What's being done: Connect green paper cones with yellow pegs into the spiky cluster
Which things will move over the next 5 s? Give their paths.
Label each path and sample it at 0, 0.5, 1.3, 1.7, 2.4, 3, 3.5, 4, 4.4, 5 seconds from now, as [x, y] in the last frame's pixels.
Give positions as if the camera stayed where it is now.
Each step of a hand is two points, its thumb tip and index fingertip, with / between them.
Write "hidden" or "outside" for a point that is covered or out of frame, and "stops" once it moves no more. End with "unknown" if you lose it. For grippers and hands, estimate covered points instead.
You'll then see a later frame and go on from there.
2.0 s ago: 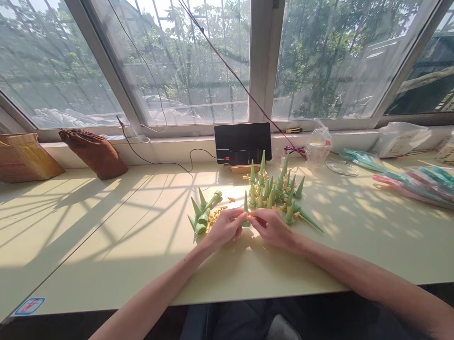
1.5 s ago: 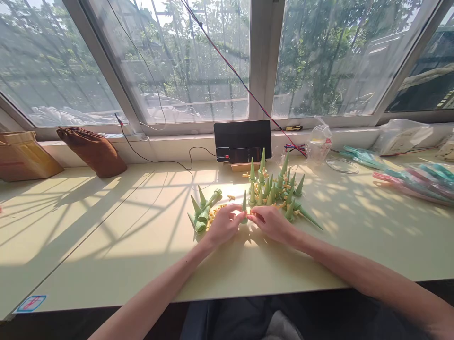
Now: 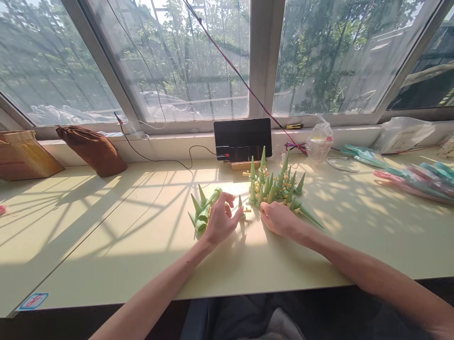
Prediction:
left hand: [242, 208]/[234, 204] [239, 207]/[234, 207] [242, 210]/[243, 211] stops
right hand: [264, 214]/[266, 218] [257, 207]/[259, 211] [257, 205]/[258, 212] [257, 206]/[257, 212] [253, 207]/[254, 211] stops

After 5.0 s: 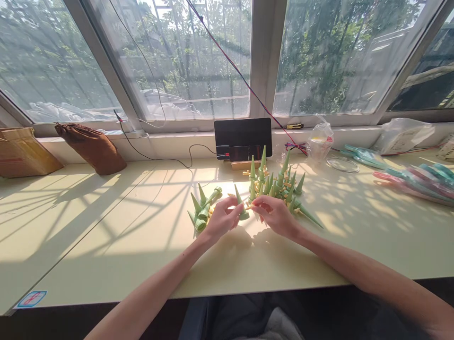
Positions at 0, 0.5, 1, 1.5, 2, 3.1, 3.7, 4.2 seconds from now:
right hand: [252, 207]/[254, 209] [253, 207]/[250, 208] [252, 207]/[253, 208] [253, 207]/[253, 210] [253, 208]/[252, 210] [251, 209]/[253, 212] [251, 208]/[255, 213] [252, 206]/[261, 221]

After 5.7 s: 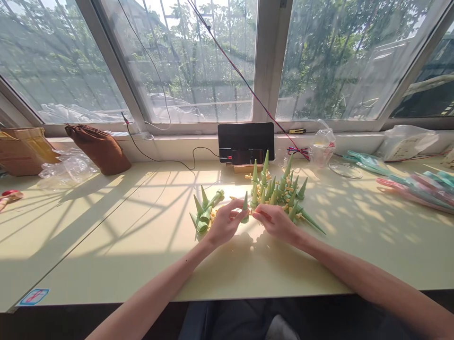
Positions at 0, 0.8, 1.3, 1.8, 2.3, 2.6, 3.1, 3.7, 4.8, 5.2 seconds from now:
left hand: [247, 210]/[251, 210] [247, 211]/[251, 211] [250, 212]/[253, 211] [249, 211]/[251, 212] [250, 213]/[254, 213] [251, 214]/[253, 217] [251, 216]/[253, 217] [251, 214]/[251, 218] [245, 213]/[245, 212] [241, 212]/[240, 215]
right hand: [254, 213]/[264, 222] [254, 215]/[262, 221] [255, 212]/[264, 225] [255, 210]/[263, 225] [255, 216]/[263, 225] [255, 218]/[266, 226] [255, 219]/[268, 225] [255, 218]/[267, 225] [251, 223]/[260, 231] [249, 226]/[260, 234]

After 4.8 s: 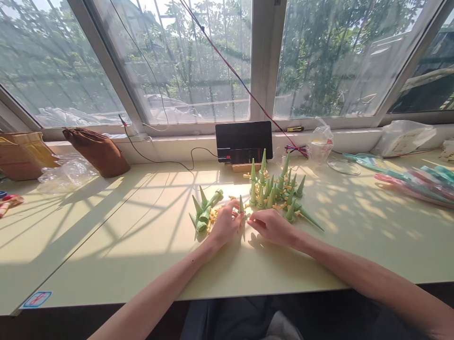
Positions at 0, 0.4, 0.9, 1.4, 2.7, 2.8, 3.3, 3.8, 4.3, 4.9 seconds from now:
green paper cone: [241, 210] [240, 208] [249, 196] stops
green paper cone: [215, 198] [215, 198] [215, 198] hidden [230, 196] [234, 201] [246, 216] stops
left hand: [244, 212]/[244, 211] [240, 211]/[239, 214] [247, 202]/[248, 203] [218, 200]/[223, 194] [230, 201]/[232, 197] [234, 205]/[236, 201] [248, 213]/[250, 216] [254, 213]/[251, 212] [255, 213]/[244, 214] [255, 212]/[244, 214]
right hand: [251, 222]/[260, 230] [249, 225]/[259, 233] [248, 226]/[258, 235] [248, 227]/[257, 235] [251, 222]/[247, 221] [251, 219]/[245, 210] [251, 221]/[246, 216] [248, 222]/[251, 228] [247, 232]/[248, 233] [248, 231]/[252, 234]

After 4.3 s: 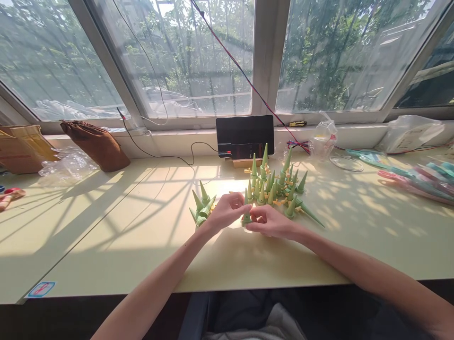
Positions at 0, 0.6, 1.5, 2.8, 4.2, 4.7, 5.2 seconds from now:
green paper cone: [246, 212] [246, 211] [229, 221] [221, 224] [222, 222] [224, 223] [232, 212]
yellow peg: [233, 193] [233, 193] [233, 193] [232, 196] [249, 211] stops
left hand: [255, 208]/[244, 210] [255, 208]/[244, 210] [233, 210]/[219, 218] [226, 199]/[226, 202] [227, 213]/[230, 217] [227, 216]/[233, 218] [231, 204]/[234, 207]
right hand: [246, 227]/[247, 228] [247, 226]/[252, 229] [248, 220]/[244, 217] [232, 204]/[228, 206] [253, 212]/[250, 214] stops

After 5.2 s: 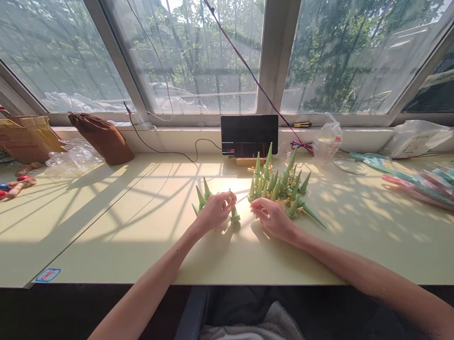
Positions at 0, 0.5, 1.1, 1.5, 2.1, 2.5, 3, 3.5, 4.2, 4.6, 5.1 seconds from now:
green paper cone: [233, 210] [236, 211] [238, 208] [240, 209] [239, 202] [241, 204] [243, 205] [245, 206] stops
left hand: [233, 201]/[236, 205] [237, 201]/[240, 201] [243, 202]/[240, 207] [244, 207]/[245, 211] [242, 201]/[241, 208] [247, 202]/[243, 211] [247, 204]/[244, 212] [247, 208]/[248, 212] [245, 209]/[251, 209] [247, 208]/[250, 211] [249, 211]/[245, 217]
right hand: [255, 209]/[252, 211] [255, 208]/[252, 210] [254, 208]/[253, 211] [255, 208]/[252, 209] [255, 208]/[253, 208] [253, 209]/[254, 209] [253, 209]/[253, 211] [253, 209]/[252, 213] [253, 207]/[260, 219] stops

